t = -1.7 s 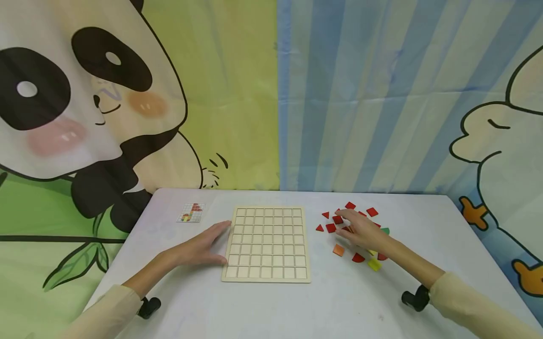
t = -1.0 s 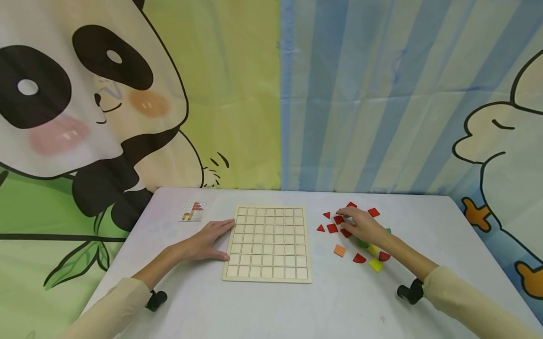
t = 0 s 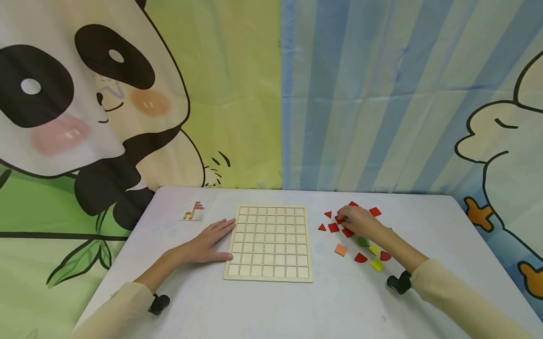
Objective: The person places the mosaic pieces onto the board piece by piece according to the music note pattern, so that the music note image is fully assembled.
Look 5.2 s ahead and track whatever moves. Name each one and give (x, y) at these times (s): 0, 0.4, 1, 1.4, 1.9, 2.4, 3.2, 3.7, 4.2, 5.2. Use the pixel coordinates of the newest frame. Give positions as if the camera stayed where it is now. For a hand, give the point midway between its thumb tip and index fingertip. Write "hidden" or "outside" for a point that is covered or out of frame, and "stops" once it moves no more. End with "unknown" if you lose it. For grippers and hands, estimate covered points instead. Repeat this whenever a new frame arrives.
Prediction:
red square tile: (339, 219) (339, 219) (339, 219) (339, 219) (340, 219) (340, 219) (305, 205) (280, 202) (270, 209) (270, 210)
right hand: (339, 224) (339, 224) (339, 224) (338, 223) (339, 223) (337, 222) (303, 209) (277, 205) (267, 212) (268, 215)

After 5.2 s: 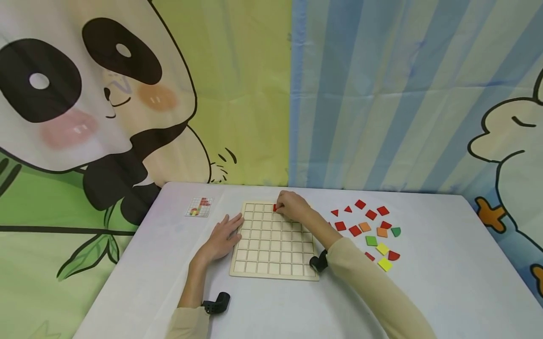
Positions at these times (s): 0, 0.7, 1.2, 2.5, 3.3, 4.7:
red triangle tile: (335, 213) (335, 213) (335, 213) (335, 208) (289, 205) (286, 208)
right hand: (274, 213) (274, 212) (333, 225) (332, 214) (284, 211) (282, 211)

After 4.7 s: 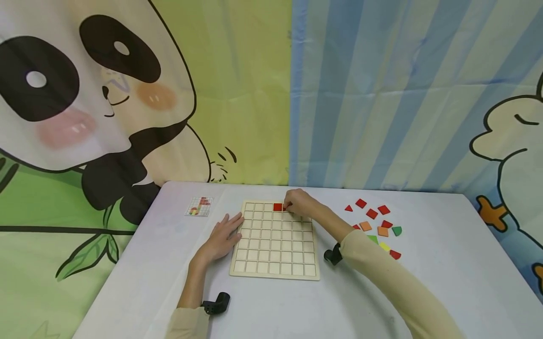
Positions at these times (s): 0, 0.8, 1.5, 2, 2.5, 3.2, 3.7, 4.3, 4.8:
red square tile: (356, 227) (356, 227) (356, 227) (356, 230) (338, 230) (279, 221) (276, 216) stops
right hand: (283, 210) (288, 205) (349, 232) (353, 235) (332, 235) (274, 225) (272, 219) (273, 219) (290, 222)

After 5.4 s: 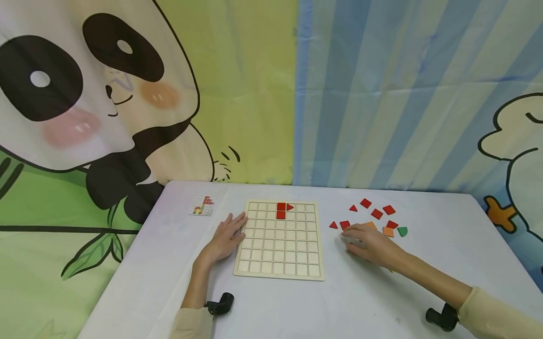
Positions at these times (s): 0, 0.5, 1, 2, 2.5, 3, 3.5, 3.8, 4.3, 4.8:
red square tile: (344, 224) (344, 224) (344, 224) (310, 218) (291, 216) stops
right hand: (342, 244) (344, 240) (344, 222) (309, 222) (289, 219) (290, 220) (291, 220) (315, 226) (340, 230) (331, 229)

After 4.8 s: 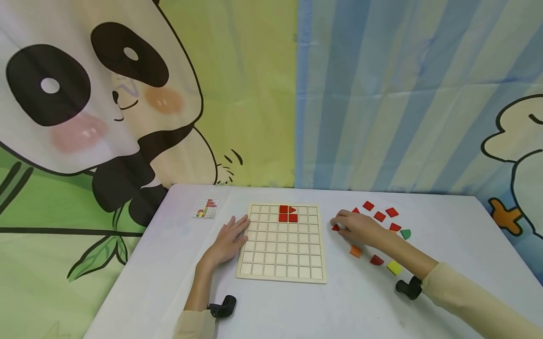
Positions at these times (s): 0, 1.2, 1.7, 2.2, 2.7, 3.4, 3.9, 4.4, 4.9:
red triangle tile: (336, 228) (308, 218) (302, 217) stops
right hand: (333, 232) (307, 220) (299, 218) (298, 219) (298, 219) (298, 221) (301, 220) (367, 219) (396, 219)

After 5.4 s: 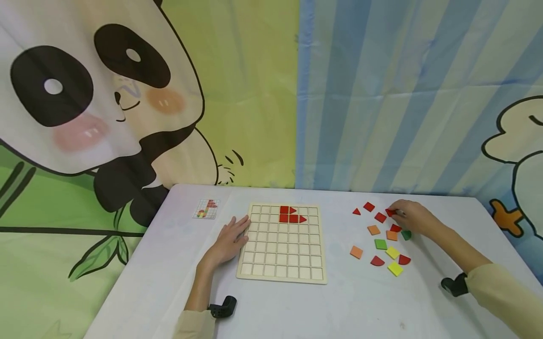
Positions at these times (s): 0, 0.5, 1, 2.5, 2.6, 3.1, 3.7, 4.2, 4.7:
red square tile: (391, 212) (354, 215) (291, 230) (282, 228) stops
right hand: (389, 216) (353, 221) (288, 234) (280, 235) (285, 233) (351, 206) (369, 211) stops

